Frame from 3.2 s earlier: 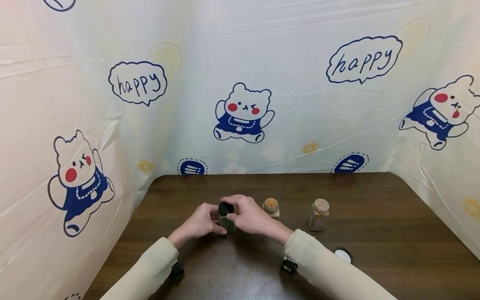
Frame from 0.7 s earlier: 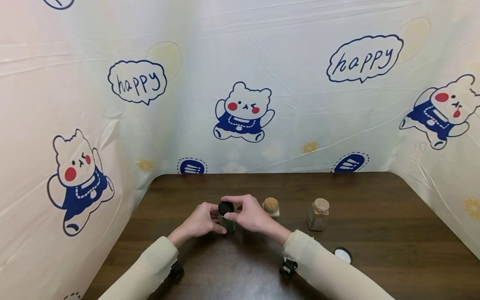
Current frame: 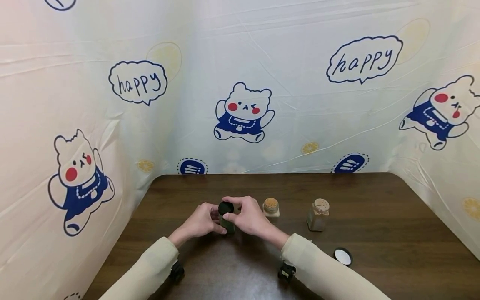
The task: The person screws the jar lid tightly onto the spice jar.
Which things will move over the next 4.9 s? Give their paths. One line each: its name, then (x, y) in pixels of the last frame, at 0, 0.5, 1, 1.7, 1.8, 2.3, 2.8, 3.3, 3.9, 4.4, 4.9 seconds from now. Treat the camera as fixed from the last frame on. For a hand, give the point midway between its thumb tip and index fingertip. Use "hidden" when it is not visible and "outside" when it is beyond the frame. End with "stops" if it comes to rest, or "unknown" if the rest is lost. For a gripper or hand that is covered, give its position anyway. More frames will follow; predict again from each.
left hand: (222, 225) (221, 226) (221, 225) (222, 225) (222, 225) (222, 225) (221, 223) (214, 216) (209, 218) (218, 226) (224, 235)
right hand: (215, 208) (215, 207) (217, 207) (222, 207) (222, 208) (223, 212) (225, 214) (228, 215) (229, 218) (235, 222) (239, 226)

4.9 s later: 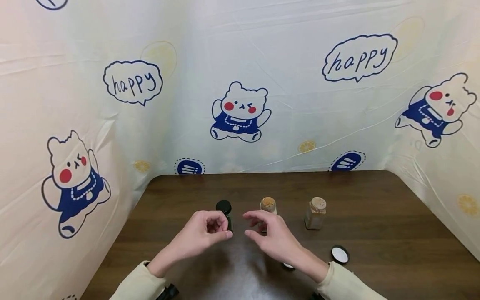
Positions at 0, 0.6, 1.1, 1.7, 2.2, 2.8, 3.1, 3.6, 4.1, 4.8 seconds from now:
left hand: (221, 235) (227, 241) (231, 245) (236, 245) (242, 245) (246, 241) (249, 238) (253, 231) (254, 225) (255, 218)
right hand: (237, 225) (241, 229) (245, 230) (250, 236) (256, 238) (263, 239) (264, 239) (267, 239) (268, 240) (272, 240)

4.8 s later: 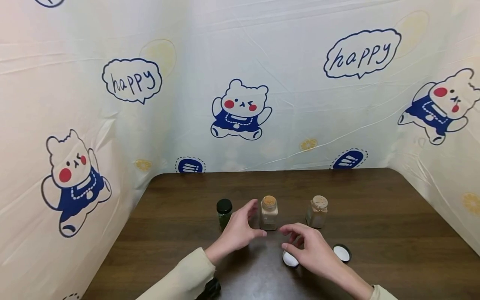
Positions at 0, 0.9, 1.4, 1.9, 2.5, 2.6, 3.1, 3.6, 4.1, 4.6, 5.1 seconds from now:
right hand: (273, 239) (277, 242) (277, 244) (278, 248) (279, 252) (279, 253) (279, 259) (281, 261) stops

